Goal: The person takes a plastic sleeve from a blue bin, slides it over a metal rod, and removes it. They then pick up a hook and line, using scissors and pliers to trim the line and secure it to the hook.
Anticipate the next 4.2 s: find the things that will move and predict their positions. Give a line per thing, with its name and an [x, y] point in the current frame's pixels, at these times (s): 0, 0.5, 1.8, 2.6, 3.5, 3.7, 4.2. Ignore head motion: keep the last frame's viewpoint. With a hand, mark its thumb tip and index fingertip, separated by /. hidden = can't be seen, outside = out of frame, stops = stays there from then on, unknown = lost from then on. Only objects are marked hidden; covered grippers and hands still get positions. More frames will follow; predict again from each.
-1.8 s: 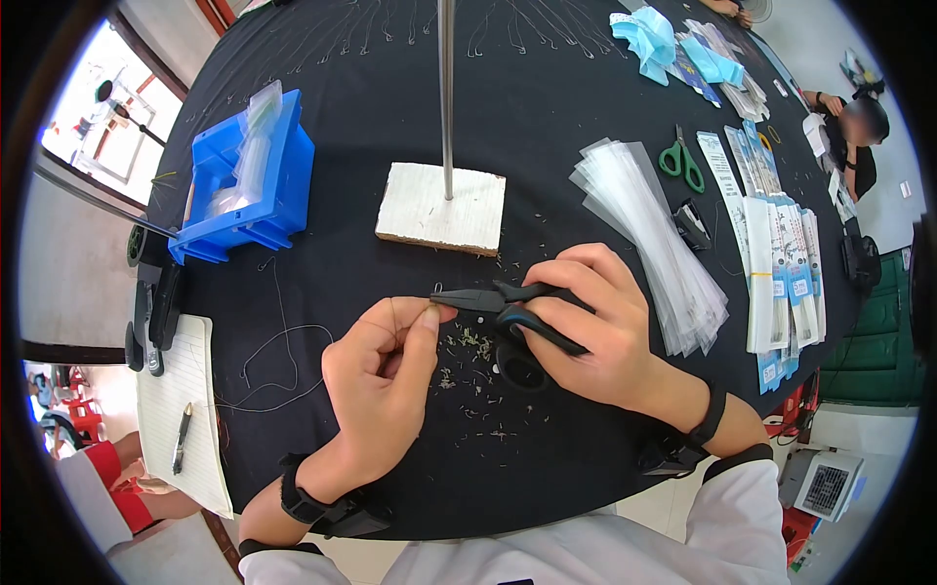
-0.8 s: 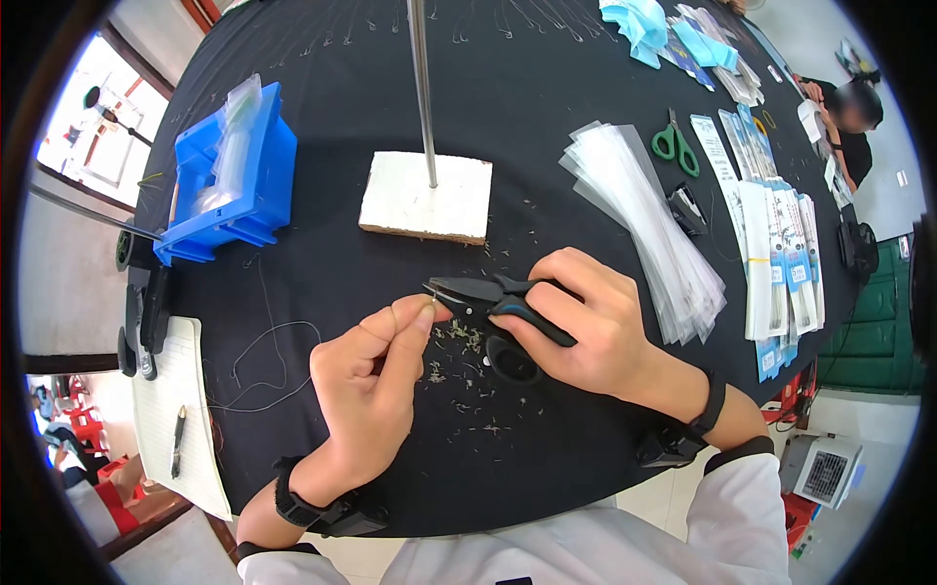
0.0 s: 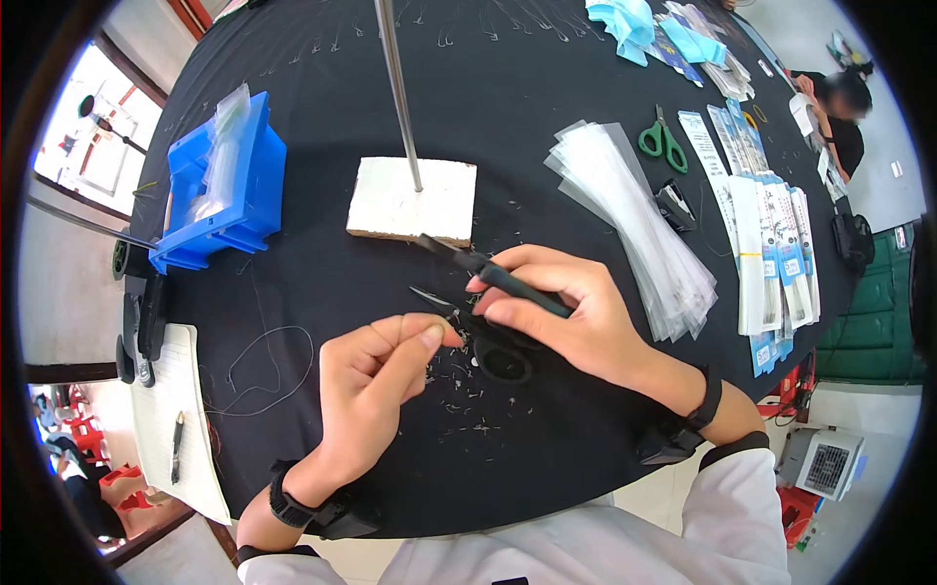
black pliers with blue-trimmed handles: [495, 275] [488, 293] [485, 347] [478, 351] [486, 350] [486, 350] [480, 357]
fishing line with hooks: [451, 317] [468, 336] [415, 314] [427, 331] [438, 333] stops
left hand: [428, 330]/[451, 335] [452, 344]/[467, 346] [390, 333]/[390, 325] [410, 347]/[411, 348] [421, 349]/[422, 349] stops
right hand: [492, 313]/[489, 298] [490, 340]/[492, 326] [477, 384]/[475, 363] [481, 393]/[482, 374] [490, 387]/[502, 385] [492, 390]/[505, 386] [485, 396]/[499, 378]

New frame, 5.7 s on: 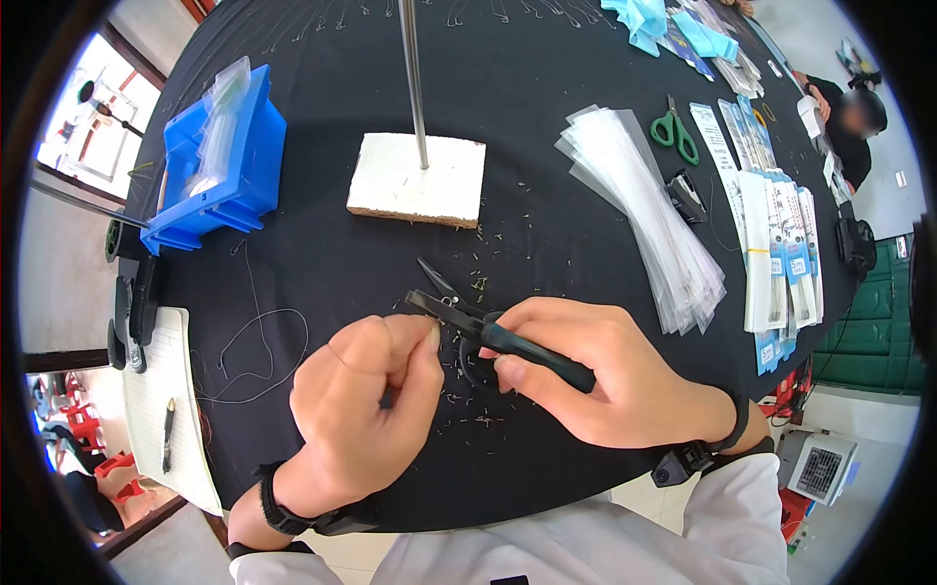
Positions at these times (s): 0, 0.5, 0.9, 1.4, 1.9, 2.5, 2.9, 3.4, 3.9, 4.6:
black pliers with blue-trimmed handles: [493, 335] [504, 343] [514, 357] [504, 363] [520, 318] [508, 303] [517, 313] [527, 310] [522, 307] [532, 245]
fishing line with hooks: [439, 314] [420, 312] [420, 307] [413, 305] [409, 286] [421, 296] [434, 303] [446, 309] [445, 307] [486, 353]
left hand: [421, 335]/[421, 338] [402, 336]/[399, 334] [397, 342]/[398, 315] [398, 338]/[402, 316] [392, 314]/[387, 307] [399, 310]/[407, 308] [413, 316]/[422, 314] [420, 326]/[436, 311] [415, 322]/[430, 307] [452, 355]/[468, 345]
right hand: [501, 376]/[508, 366] [512, 385]/[513, 372] [527, 397]/[532, 383] [517, 400]/[522, 379] [514, 367]/[528, 338] [523, 339]/[538, 311] [511, 352]/[549, 331] [520, 342]/[558, 324] [515, 336]/[548, 321] [533, 278]/[551, 263]

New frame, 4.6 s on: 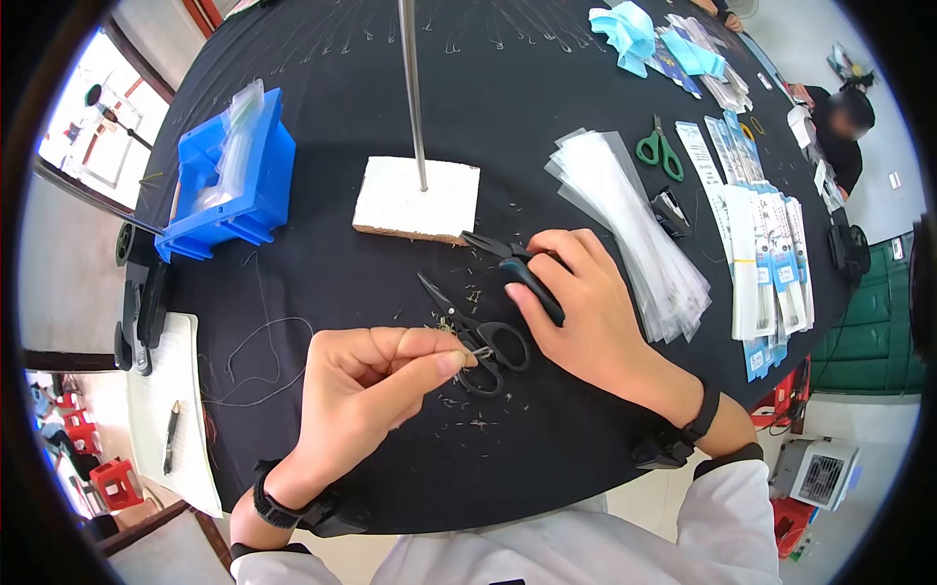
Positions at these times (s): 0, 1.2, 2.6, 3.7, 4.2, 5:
black scissors: [467, 325] [467, 325] [467, 325] [467, 325] [470, 333] [471, 398]
fishing line with hooks: [477, 354] [495, 447] [491, 451] [481, 435] [436, 394] [417, 375]
left hand: [447, 355]/[461, 347] [457, 447]/[467, 443] [458, 451]/[472, 435] [454, 428]/[458, 426] [412, 385]/[417, 384] [389, 371]/[394, 362]
right hand: [522, 290]/[539, 276] [518, 446]/[526, 431] [519, 459]/[527, 458] [523, 378]/[521, 372] [502, 371]/[520, 341] [514, 446]/[486, 413]

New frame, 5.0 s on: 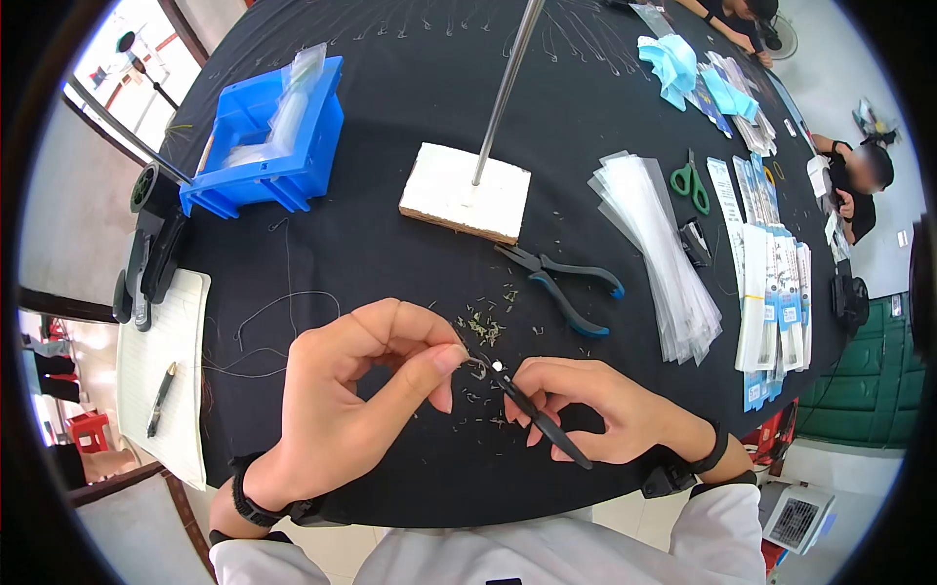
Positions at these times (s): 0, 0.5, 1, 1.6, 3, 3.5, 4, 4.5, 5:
black scissors: [515, 392] [515, 390] [511, 394] [508, 395] [507, 398] [505, 398] [508, 387] [512, 334] [505, 333]
fishing line with hooks: [474, 363] [475, 356] [478, 360] [479, 359] [477, 362] [473, 354] [470, 357] [495, 379] [507, 345]
left hand: [446, 355]/[450, 348] [445, 352]/[449, 345] [453, 355]/[453, 353] [459, 356]/[458, 355] [455, 358]/[455, 356] [452, 353]/[452, 352] [451, 351]/[451, 350] [473, 374]/[476, 367] [440, 335]/[467, 317]
right hand: [543, 444]/[518, 410] [540, 445]/[524, 416] [532, 438]/[515, 424] [524, 446]/[508, 424] [522, 452]/[522, 428] [516, 448]/[522, 429] [525, 428]/[531, 419] [549, 375]/[554, 355] [541, 363]/[535, 365]

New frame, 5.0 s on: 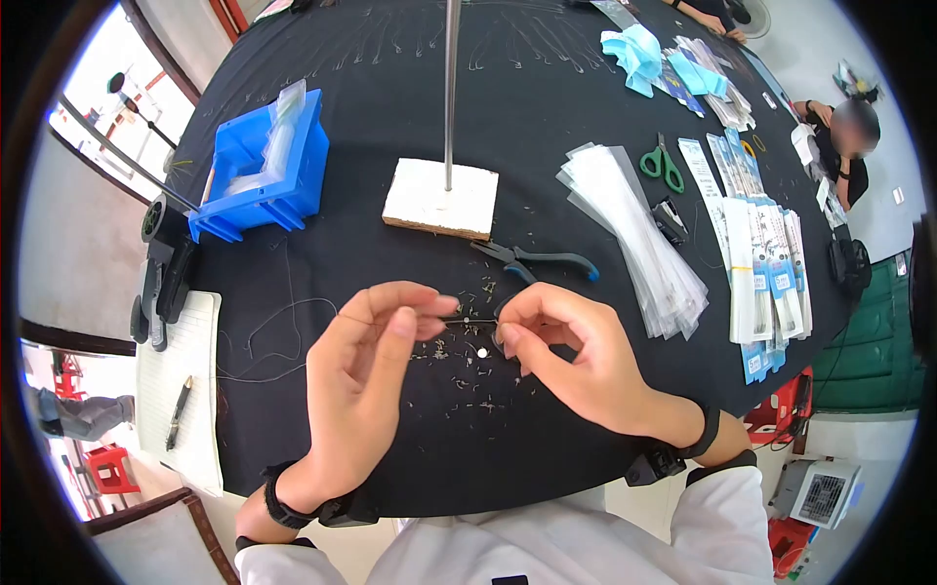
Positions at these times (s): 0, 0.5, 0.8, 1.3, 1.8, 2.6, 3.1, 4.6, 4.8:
fishing line with hooks: [471, 320] [501, 318] [499, 373] [489, 371] [497, 374] [475, 392] [436, 368] [451, 338] [447, 335]
left hand: [407, 312]/[432, 298] [400, 330]/[452, 330] [412, 329]/[459, 333] [471, 372]/[510, 391] [467, 363]/[505, 382] [444, 361]/[457, 346] [410, 396]/[397, 403] [417, 290]/[410, 279] [418, 288]/[412, 279]
right hand: [507, 337]/[503, 340] [528, 321]/[531, 321] [529, 375]/[521, 363] [503, 398]/[478, 391] [499, 409]/[481, 399] [504, 407]/[501, 399] [509, 377]/[508, 371] [528, 358]/[541, 356] [526, 352]/[536, 352]

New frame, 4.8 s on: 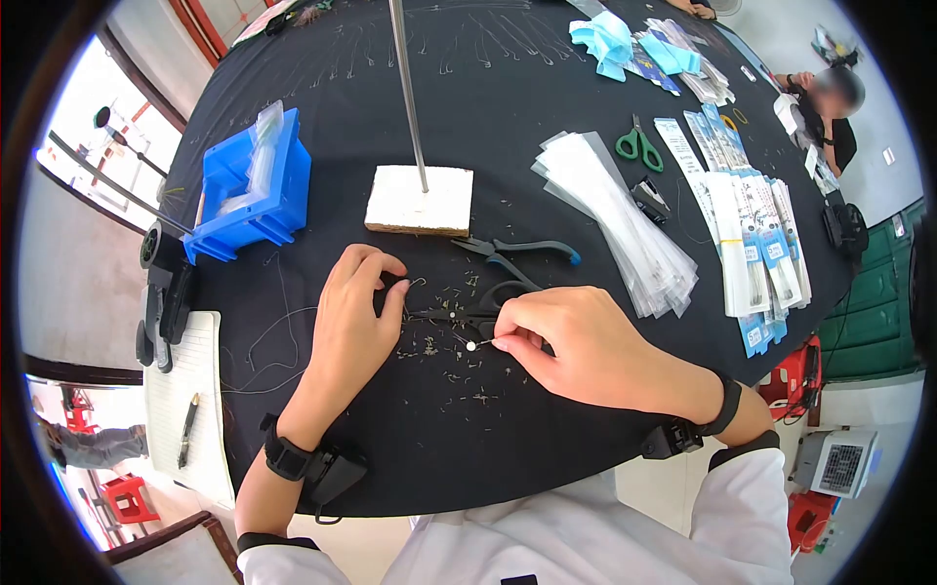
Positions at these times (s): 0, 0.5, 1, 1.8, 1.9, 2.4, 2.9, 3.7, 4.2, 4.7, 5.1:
fishing line with hooks: [432, 329] [462, 329] [477, 355] [489, 369] [492, 373] [469, 301] [386, 97] [406, 100] [413, 101] [419, 103] [436, 122]
left hand: [402, 288]/[396, 280] [436, 314]/[436, 305] [454, 358]/[461, 349] [465, 375]/[471, 364] [473, 381]/[483, 370] [469, 353]/[497, 342] [377, 219]/[431, 223] [435, 248]/[473, 266] [438, 253]/[477, 273] [447, 259]/[481, 278] [436, 237]/[444, 249]
right hand: [508, 339]/[518, 339] [494, 341]/[495, 340] [493, 355]/[488, 373] [507, 361]/[499, 372] [516, 368]/[504, 366] [505, 238]/[506, 234] outside outside outside outside [442, 12]/[441, 44]

